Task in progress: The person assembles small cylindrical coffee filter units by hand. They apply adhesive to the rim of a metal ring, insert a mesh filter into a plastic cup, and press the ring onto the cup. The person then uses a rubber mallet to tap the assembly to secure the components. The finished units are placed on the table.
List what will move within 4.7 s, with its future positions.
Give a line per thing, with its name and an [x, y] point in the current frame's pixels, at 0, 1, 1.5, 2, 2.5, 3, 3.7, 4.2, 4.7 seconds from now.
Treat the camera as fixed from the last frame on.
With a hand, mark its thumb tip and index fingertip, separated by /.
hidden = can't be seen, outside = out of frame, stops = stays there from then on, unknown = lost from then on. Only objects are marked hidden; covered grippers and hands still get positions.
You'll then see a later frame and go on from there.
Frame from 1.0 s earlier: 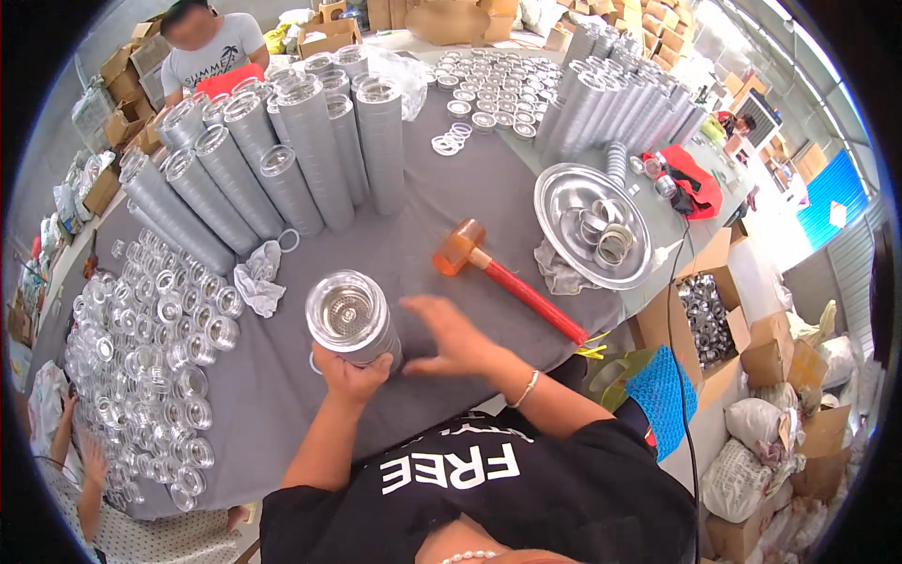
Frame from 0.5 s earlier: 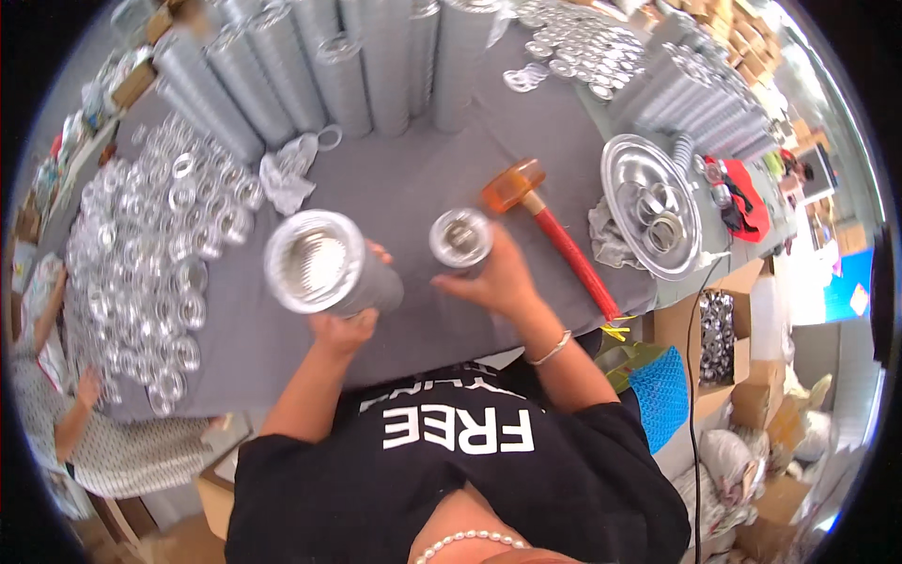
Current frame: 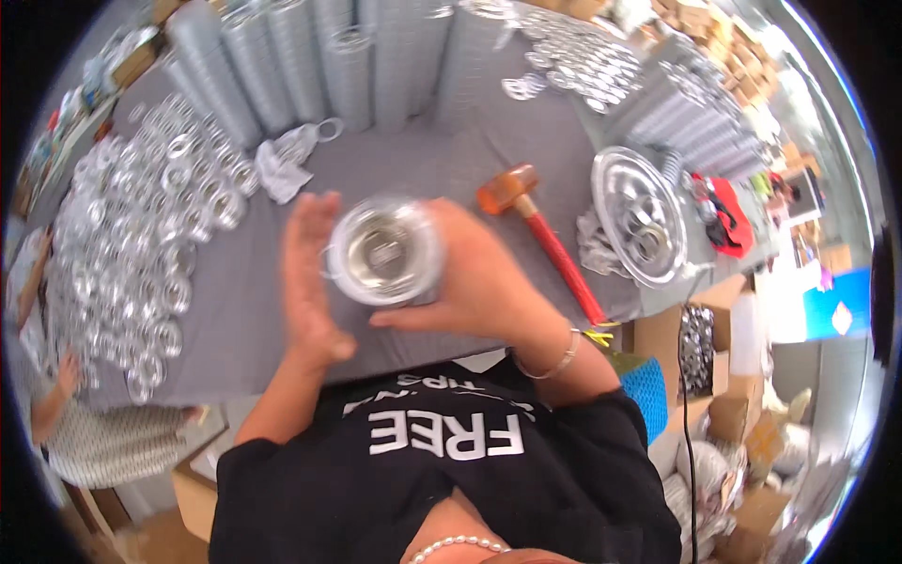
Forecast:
tall stack of silver filter cups: [390, 275] [408, 253] [401, 242] [410, 250] [403, 253] [443, 222] [517, 59] [468, 24] [516, 41]
orange rubber mallet with red handle: [538, 228] [464, 146] [762, 129] [542, 215] [530, 203] stops
left hand: [380, 347]/[320, 206] [445, 295]/[408, 199] [443, 284]/[406, 191] [422, 315]/[393, 254] [433, 285]/[385, 152] [429, 36]/[466, 62] [532, 20]/[542, 6] outside [419, 34]/[427, 22]
right hand: [389, 317]/[390, 222] [511, 159]/[501, 146] [614, 193]/[628, 158] [527, 209]/[538, 189] [391, 328]/[393, 275] [467, 384]/[419, 341] [486, 126]/[505, 105] [451, 87]/[462, 68] [497, 139]/[497, 126]

